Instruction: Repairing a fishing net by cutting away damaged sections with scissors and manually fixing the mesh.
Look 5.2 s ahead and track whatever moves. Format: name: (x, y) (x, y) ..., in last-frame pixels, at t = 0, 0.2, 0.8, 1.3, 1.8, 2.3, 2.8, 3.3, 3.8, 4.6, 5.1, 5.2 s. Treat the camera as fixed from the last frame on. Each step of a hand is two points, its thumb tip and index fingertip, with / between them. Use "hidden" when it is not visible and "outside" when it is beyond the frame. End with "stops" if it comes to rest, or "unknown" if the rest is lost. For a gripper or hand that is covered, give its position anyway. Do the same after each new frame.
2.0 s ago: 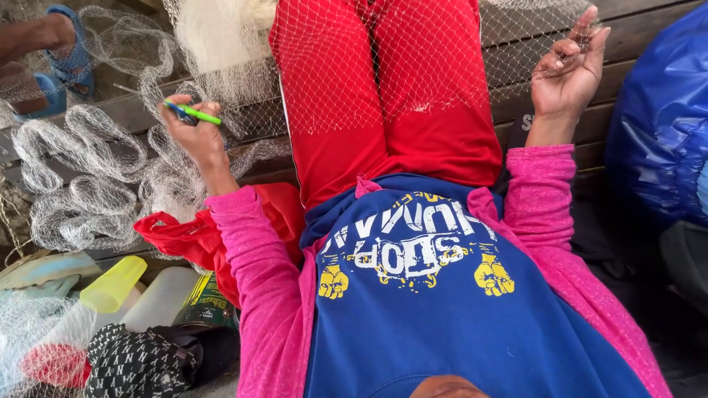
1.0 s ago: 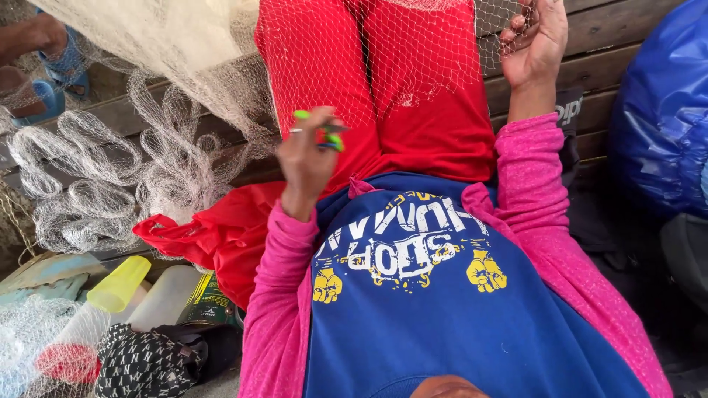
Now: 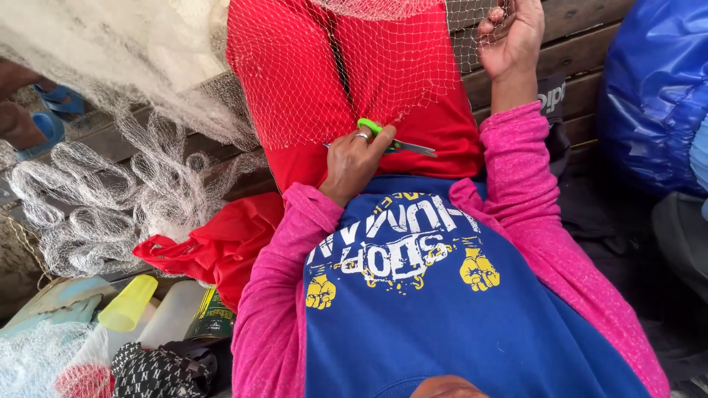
green-handled scissors: (389, 143) (389, 145) (207, 148) outside outside outside outside outside outside outside outside outside
cream-white fishing net: (277, 61) (276, 60) (225, 21) (102, 22) outside outside outside outside outside outside outside outside
left hand: (378, 129)/(389, 129) (379, 130)/(389, 133) (218, 114)/(205, 122) outside outside outside outside outside outside outside outside outside

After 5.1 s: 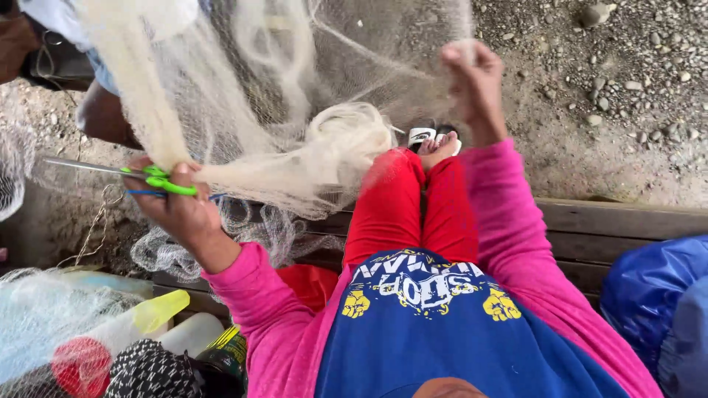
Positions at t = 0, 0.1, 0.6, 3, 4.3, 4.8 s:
green-handled scissors: (146, 176) (143, 159) (144, 117) (157, 103) (144, 129) (147, 134)
cream-white fishing net: (271, 111) (288, 102) (323, 80) (334, 89) (311, 108) (312, 111)
left hand: (184, 165)/(155, 166) (180, 150)/(154, 152) (172, 108)/(151, 109) (179, 96)/(149, 88) (170, 112)/(138, 110) (171, 117)/(150, 117)
right hand: (446, 54)/(452, 50) (508, 51)/(513, 49) (633, 42)/(637, 56) unknown

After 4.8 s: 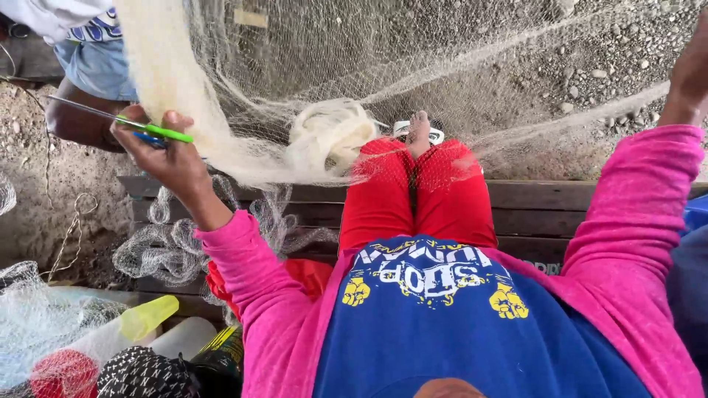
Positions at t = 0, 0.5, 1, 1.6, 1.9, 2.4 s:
green-handled scissors: (142, 127) (109, 105) (182, 140) (347, 144) (368, 132) (325, 179)
cream-white fishing net: (310, 99) (334, 83) (363, 86) (341, 115) (329, 124) (382, 126)
left hand: (166, 109)/(144, 109) (123, 83)/(99, 83) (183, 132)/(169, 119) (368, 137)/(353, 131) (379, 134)/(370, 126) (363, 180)/(346, 171)

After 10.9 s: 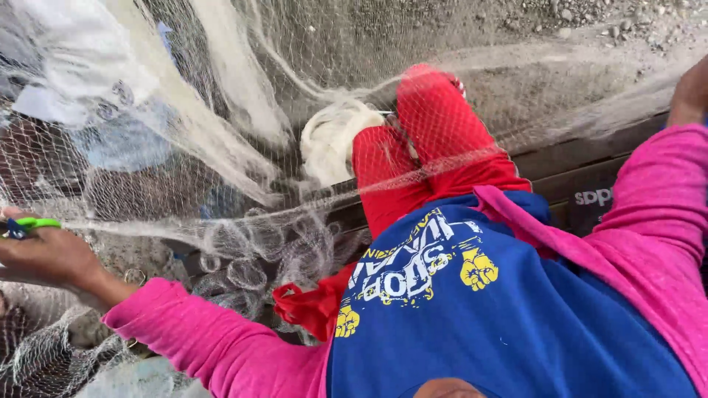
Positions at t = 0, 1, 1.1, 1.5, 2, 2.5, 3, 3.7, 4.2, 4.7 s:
green-handled scissors: (22, 226) (128, 275) (146, 292) (146, 311) (171, 265) (175, 199) (156, 202) (170, 165) (169, 168) (132, 178)
cream-white fishing net: (288, 111) (298, 115) (239, 141) (213, 147) (276, 111) (290, 115) (310, 94) (297, 88) (319, 85) (318, 88)
left hand: (8, 214)/outside (118, 261)/(92, 276) (137, 282)/(135, 288) (140, 297)/(137, 304) (177, 249)/(160, 253) (181, 192)/(167, 190) (152, 194)/(142, 192) (168, 160)/(156, 158) (166, 162)/(161, 161) (133, 175)/(123, 173)
right hand: (688, 52)/(703, 46) (575, 117)/(567, 126) (516, 98)/(440, 101) (494, 102)/(453, 104) (487, 162)/(482, 156) (498, 184)/(492, 193) (575, 60)/(563, 48) (499, 115)/(445, 119) (584, 17)/(576, 3) (619, 20)/outside

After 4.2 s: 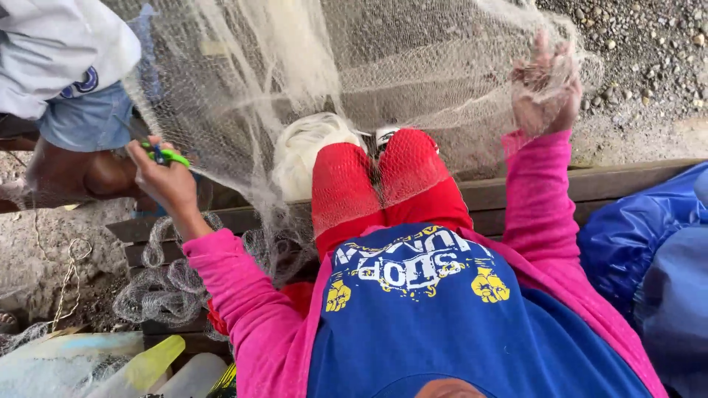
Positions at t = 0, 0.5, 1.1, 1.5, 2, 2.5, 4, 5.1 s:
green-handled scissors: (159, 153) (119, 159) (110, 143) (118, 137) (125, 118) (134, 120) (355, 103) (229, 140)
cream-white fishing net: (321, 88) (318, 95) (321, 103) (320, 105) (321, 114) (317, 116) (359, 71) (314, 53)
left hand: (157, 147)/(153, 145) (120, 157)/(110, 152) (113, 143)/(85, 127) (124, 143)/(92, 121) (131, 124)/(108, 108) (139, 123)/(115, 104) (382, 100)/(359, 93) (261, 127)/(242, 131)
right hand: (564, 57)/(557, 44) (594, 69)/(591, 52) (595, 83)/(600, 54) (601, 78)/(606, 60) (567, 77)/(583, 82) (647, 50)/(638, 47) (434, 119)/(388, 122) (465, 42)/(454, 43)

